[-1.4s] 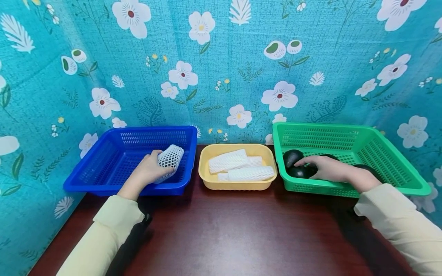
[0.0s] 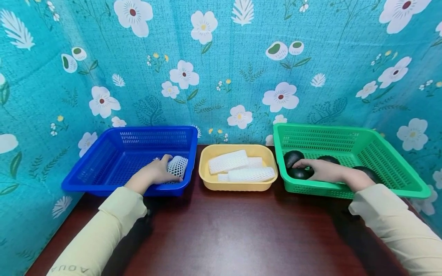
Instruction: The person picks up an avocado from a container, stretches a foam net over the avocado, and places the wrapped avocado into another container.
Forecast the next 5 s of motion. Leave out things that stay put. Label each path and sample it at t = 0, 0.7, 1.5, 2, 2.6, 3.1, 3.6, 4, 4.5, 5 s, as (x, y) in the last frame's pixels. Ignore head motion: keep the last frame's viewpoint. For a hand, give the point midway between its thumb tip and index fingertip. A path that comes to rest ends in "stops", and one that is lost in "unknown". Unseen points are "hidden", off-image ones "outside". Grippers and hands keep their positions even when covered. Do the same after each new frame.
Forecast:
dark green avocado: (300, 172) (303, 170) (313, 165) (316, 161) (303, 171) (290, 189) (278, 202) (270, 213) (260, 222) (254, 225)
left hand: (180, 167) (174, 163) (177, 160) (178, 155) (187, 151) (202, 149) (226, 156) (238, 161) (248, 168) (252, 173)
right hand: (300, 176) (303, 173) (313, 166) (312, 159) (299, 168) (286, 185) (277, 200) (269, 212) (258, 221) (253, 224)

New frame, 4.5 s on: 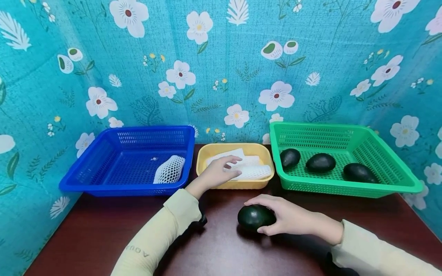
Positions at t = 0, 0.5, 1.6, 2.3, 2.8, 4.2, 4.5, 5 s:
dark green avocado: (256, 219) (250, 221) (250, 223) (248, 224) stops
white foam net sleeve: (250, 172) (250, 173) (249, 168) (248, 165) (245, 163) (233, 175) (232, 181) (232, 188)
left hand: (245, 166) (249, 172) (247, 167) (244, 164) (241, 160) (227, 175) (227, 180) (234, 187)
right hand: (255, 218) (250, 221) (248, 222) (250, 223) (251, 219) (264, 182) (258, 185) (248, 196)

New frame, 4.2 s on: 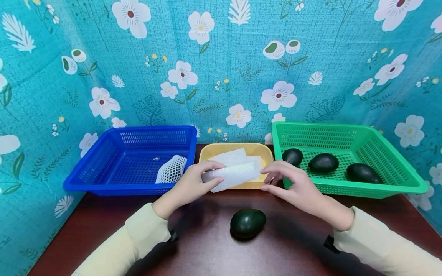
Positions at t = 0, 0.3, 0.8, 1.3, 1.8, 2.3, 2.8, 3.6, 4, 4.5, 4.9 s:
white foam net sleeve: (235, 175) (233, 181) (234, 188) (232, 189) (232, 193) (231, 194) (236, 197) (232, 194) (232, 194) (229, 189) (228, 189)
left hand: (228, 175) (229, 180) (236, 187) (231, 187) (223, 187) (224, 189) (236, 200) (222, 188) (222, 189) (232, 189) (232, 192)
right hand: (266, 182) (260, 186) (249, 196) (251, 197) (260, 201) (259, 201) (253, 202) (257, 204) (257, 202) (247, 198) (245, 200)

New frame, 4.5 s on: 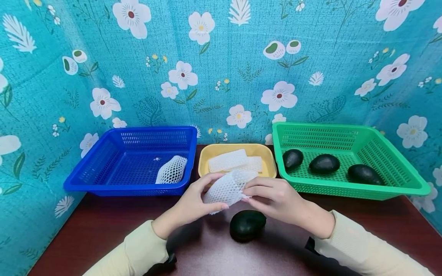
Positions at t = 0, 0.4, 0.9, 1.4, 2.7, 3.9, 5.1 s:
dark green avocado: (247, 225) (247, 225) (247, 225) (247, 225) (247, 226) (255, 208) (256, 196)
white foam net sleeve: (229, 189) (228, 190) (223, 184) (215, 187) (209, 198) (213, 198) (220, 200)
left hand: (231, 189) (232, 193) (228, 188) (221, 191) (213, 200) (216, 201) (224, 201)
right hand: (247, 199) (244, 201) (248, 194) (258, 199) (247, 225) (255, 210) (254, 197)

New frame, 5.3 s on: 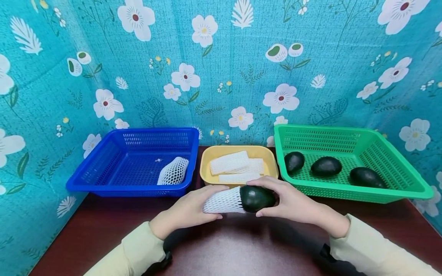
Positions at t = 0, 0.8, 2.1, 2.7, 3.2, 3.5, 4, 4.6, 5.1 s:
dark green avocado: (257, 199) (250, 199) (244, 198) (241, 200) (240, 197) (238, 193) (239, 193) (238, 196) (241, 194)
white foam net sleeve: (224, 201) (228, 200) (230, 198) (233, 200) (234, 197) (231, 193) (233, 193) (238, 196) (239, 194)
left hand: (229, 202) (234, 201) (237, 200) (243, 203) (241, 199) (232, 195) (237, 195) (241, 198) (238, 194)
right hand: (255, 199) (248, 200) (255, 199) (254, 201) (256, 197) (257, 195) (261, 196) (260, 198) (265, 196)

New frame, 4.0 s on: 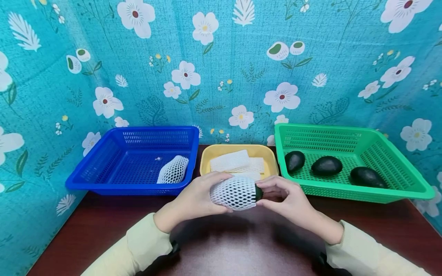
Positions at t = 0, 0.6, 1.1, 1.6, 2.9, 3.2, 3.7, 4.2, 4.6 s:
dark green avocado: (240, 192) (238, 195) (241, 193) (239, 192) (236, 193) (236, 195) (230, 195) (230, 196) (224, 195)
right hand: (261, 196) (260, 198) (266, 195) (264, 195) (258, 194) (258, 195) (260, 196) (283, 180) (309, 166)

